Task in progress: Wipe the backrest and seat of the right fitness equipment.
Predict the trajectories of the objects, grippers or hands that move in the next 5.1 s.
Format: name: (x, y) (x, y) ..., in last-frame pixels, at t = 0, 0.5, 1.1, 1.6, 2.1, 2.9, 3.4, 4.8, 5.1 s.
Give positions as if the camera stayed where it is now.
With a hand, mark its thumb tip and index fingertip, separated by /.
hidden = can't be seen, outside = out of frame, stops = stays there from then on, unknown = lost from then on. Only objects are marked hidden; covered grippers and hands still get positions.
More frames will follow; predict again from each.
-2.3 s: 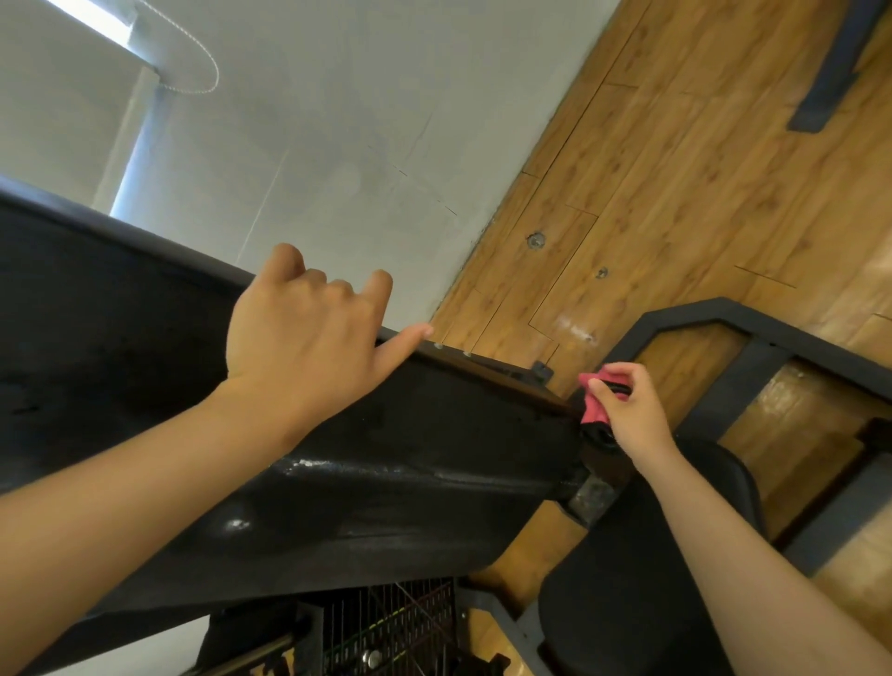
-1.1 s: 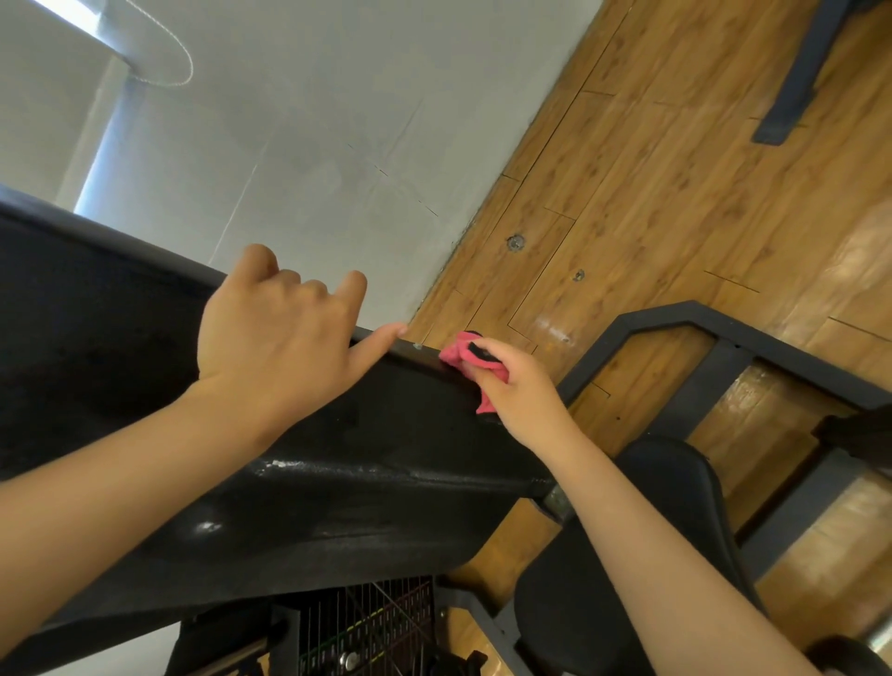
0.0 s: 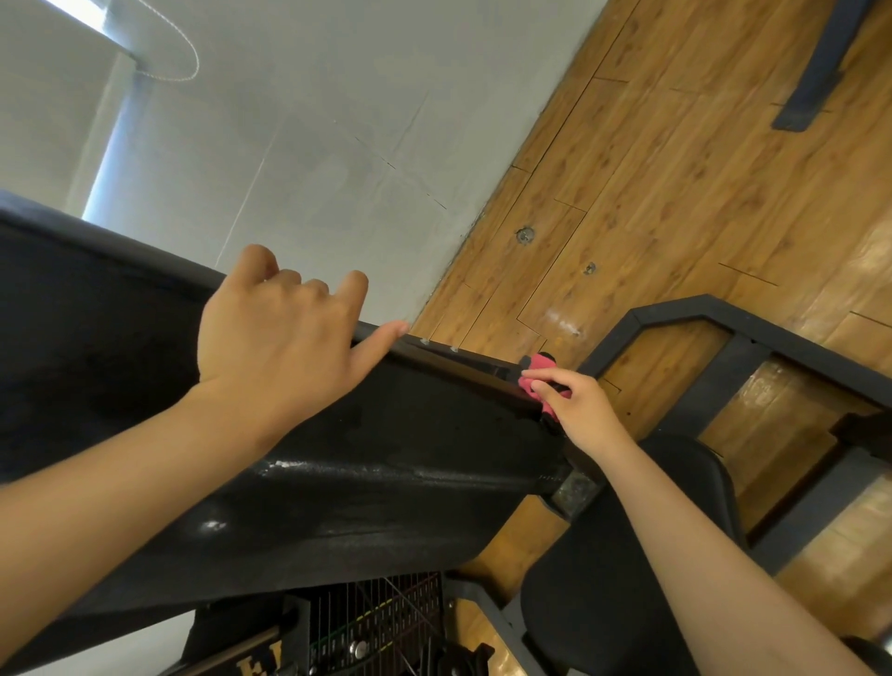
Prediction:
pink cloth with black trim: (539, 379) (580, 419) (566, 408) (560, 402) (570, 398) (551, 423) (576, 441) (572, 465) (556, 487)
left hand: (402, 308)/(314, 317) (399, 306)/(312, 317) (400, 302)/(314, 314) (399, 299)/(314, 313) (392, 301)/(311, 314) (445, 319)/(379, 307) (555, 443)/(558, 461) (559, 468)/(554, 452) (538, 490)/(544, 475)
right hand: (533, 387)/(519, 375) (579, 414)/(563, 404) (562, 401)/(544, 401) (563, 396)/(541, 399) (556, 388)/(550, 377) (552, 376)/(544, 360) (567, 424)/(577, 388) (570, 441)/(559, 421) (556, 465)/(552, 450)

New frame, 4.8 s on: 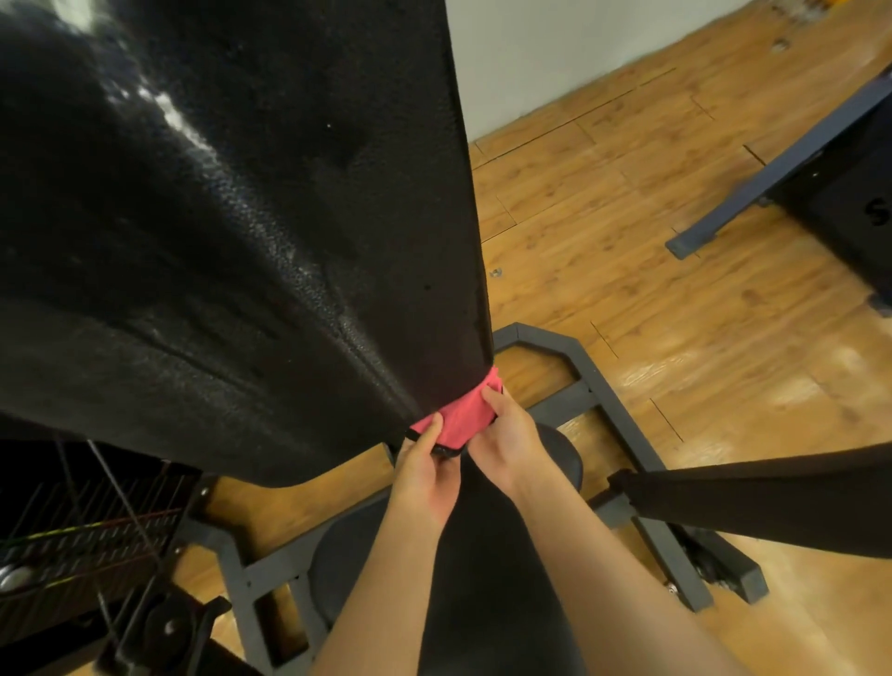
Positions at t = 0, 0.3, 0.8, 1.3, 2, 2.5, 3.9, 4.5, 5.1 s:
pink cloth with black trim: (461, 417) (431, 435) (375, 466) (319, 492) (272, 507) (282, 534) hidden hidden hidden
left hand: (447, 415)/(443, 400) (416, 430)/(417, 420) (352, 463)/(358, 446) (293, 487)/(294, 463) (244, 508)/(244, 480) (244, 544)/(249, 509) unknown
right hand: (476, 390)/(467, 369) (446, 411)/(441, 397) (386, 440)/(380, 432) (332, 467)/(319, 448) (293, 500)/(286, 484) (300, 522)/(301, 500) unknown

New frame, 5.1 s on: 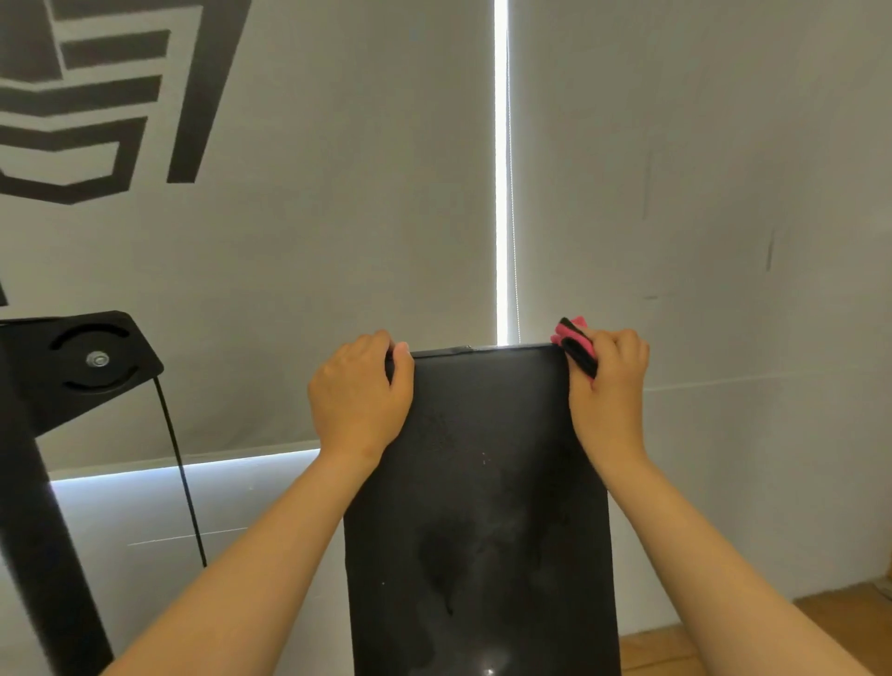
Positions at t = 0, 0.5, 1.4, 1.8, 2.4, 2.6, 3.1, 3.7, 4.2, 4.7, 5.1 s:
pink cloth with black trim: (574, 344) (561, 414) (533, 332) (485, 398) (445, 358) (447, 350) (446, 412) (422, 403) (402, 342) (402, 441) (370, 343)
left hand: (395, 341)/(389, 368) (391, 343)/(387, 368) (393, 343)/(389, 368) (368, 341)/(397, 352) (358, 347)/(395, 353) (358, 349)/(393, 353) (356, 350)/(394, 356) (351, 348)/(391, 355) (343, 350)/(387, 353) (332, 354)/(373, 358) (326, 379)/(360, 359)
right hand: (564, 354)/(572, 339) (554, 432)/(543, 394) (538, 360)/(526, 323) (493, 437)/(480, 389) (416, 380)/(442, 346) (431, 349)/(447, 348) (428, 405)/(441, 400) (404, 398)/(419, 392) (387, 340)/(408, 337) (378, 439)/(397, 427) (357, 331)/(381, 333)

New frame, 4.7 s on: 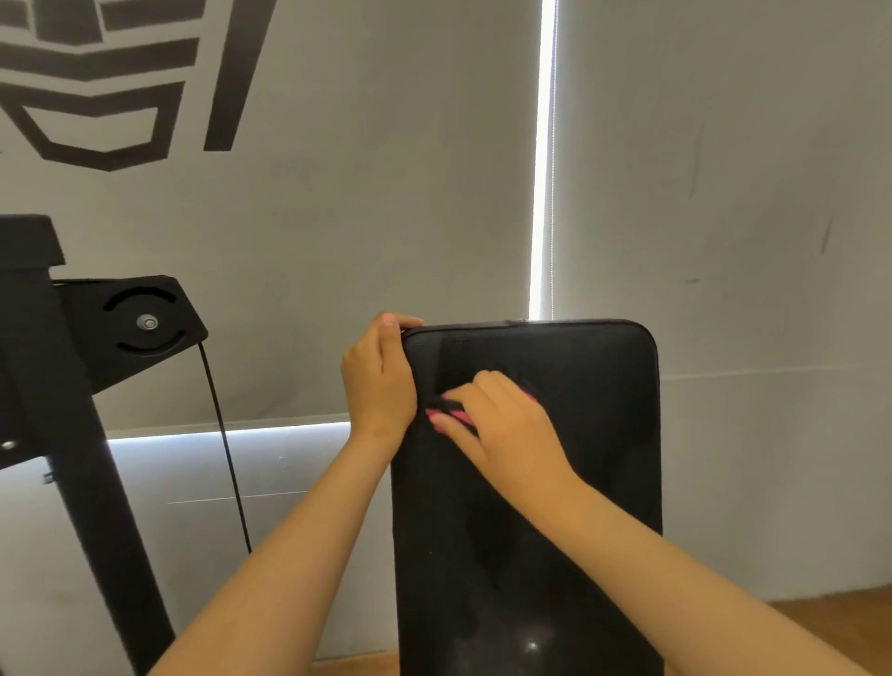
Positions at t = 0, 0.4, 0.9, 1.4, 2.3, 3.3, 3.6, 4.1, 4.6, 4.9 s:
pink cloth with black trim: (454, 414) (424, 312) (429, 414) (405, 327) (406, 372) (427, 397) (439, 488) (455, 406) (512, 417) (519, 434)
left hand: (384, 322)/(423, 329) (377, 348)/(409, 329) (363, 353)/(399, 343) (362, 351)/(398, 340) (364, 423)/(405, 421) (360, 424)/(402, 423) (360, 426)/(400, 429) stops
right hand: (431, 410)/(448, 400) (412, 298)/(434, 303) (412, 409)/(427, 398) (391, 322)/(411, 322) (382, 371)/(402, 365) (413, 396)/(424, 380) (417, 486)/(432, 471) (439, 399)/(461, 400) (504, 389)/(519, 394) (512, 419)/(534, 426)

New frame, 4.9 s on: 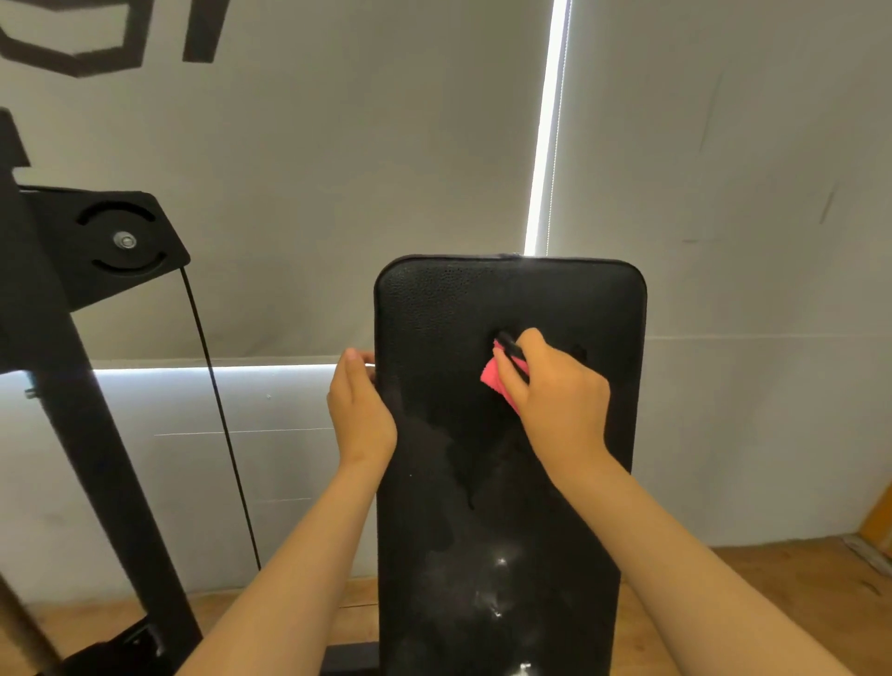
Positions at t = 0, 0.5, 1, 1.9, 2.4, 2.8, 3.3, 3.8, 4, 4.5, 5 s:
pink cloth with black trim: (503, 368) (539, 332) (535, 404) (587, 362) (618, 368) (601, 441) (634, 395) (621, 486) (640, 394) (511, 368) (571, 441)
left hand: (346, 355)/(382, 364) (345, 354)/(379, 361) (348, 354)/(379, 361) (355, 356)/(380, 377) (358, 350)/(382, 367) (376, 344)/(383, 364) stops
right hand: (497, 353)/(518, 361) (534, 308)/(554, 319) (524, 384)/(551, 397) (584, 345)/(606, 358) (618, 347)/(637, 359) (595, 426)/(616, 437) (631, 370)/(652, 386) (618, 465)/(635, 470) (643, 363)/(661, 378) (500, 370)/(526, 362) (557, 433)/(583, 437)

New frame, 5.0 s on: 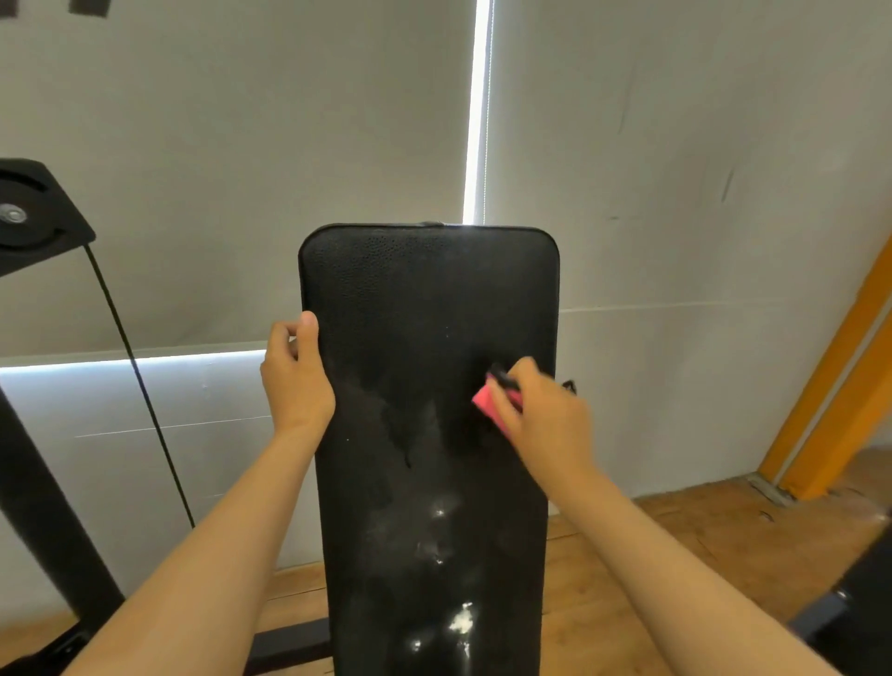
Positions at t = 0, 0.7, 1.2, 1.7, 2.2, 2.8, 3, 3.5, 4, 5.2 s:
pink cloth with black trim: (496, 396) (502, 461) (534, 436) (543, 403) (486, 451) (442, 471) (446, 413) (424, 471) (387, 394) (364, 435)
left hand: (300, 315)/(314, 341) (300, 317)/(312, 347) (302, 320)/(321, 340) (305, 322)/(328, 345) (303, 325)/(325, 344) (304, 327)/(324, 350) (305, 326)/(325, 351) (308, 326)/(326, 350) (310, 329)/(339, 340) (319, 334)/(351, 344)
right hand: (484, 389)/(507, 391) (492, 448)/(511, 442) (526, 422)/(542, 425) (538, 382)/(554, 388) (475, 445)/(495, 438) (428, 497)/(455, 483) (432, 409)/(460, 410) (414, 492)/(439, 480) (374, 397)/(400, 395) (351, 432)/(375, 431)

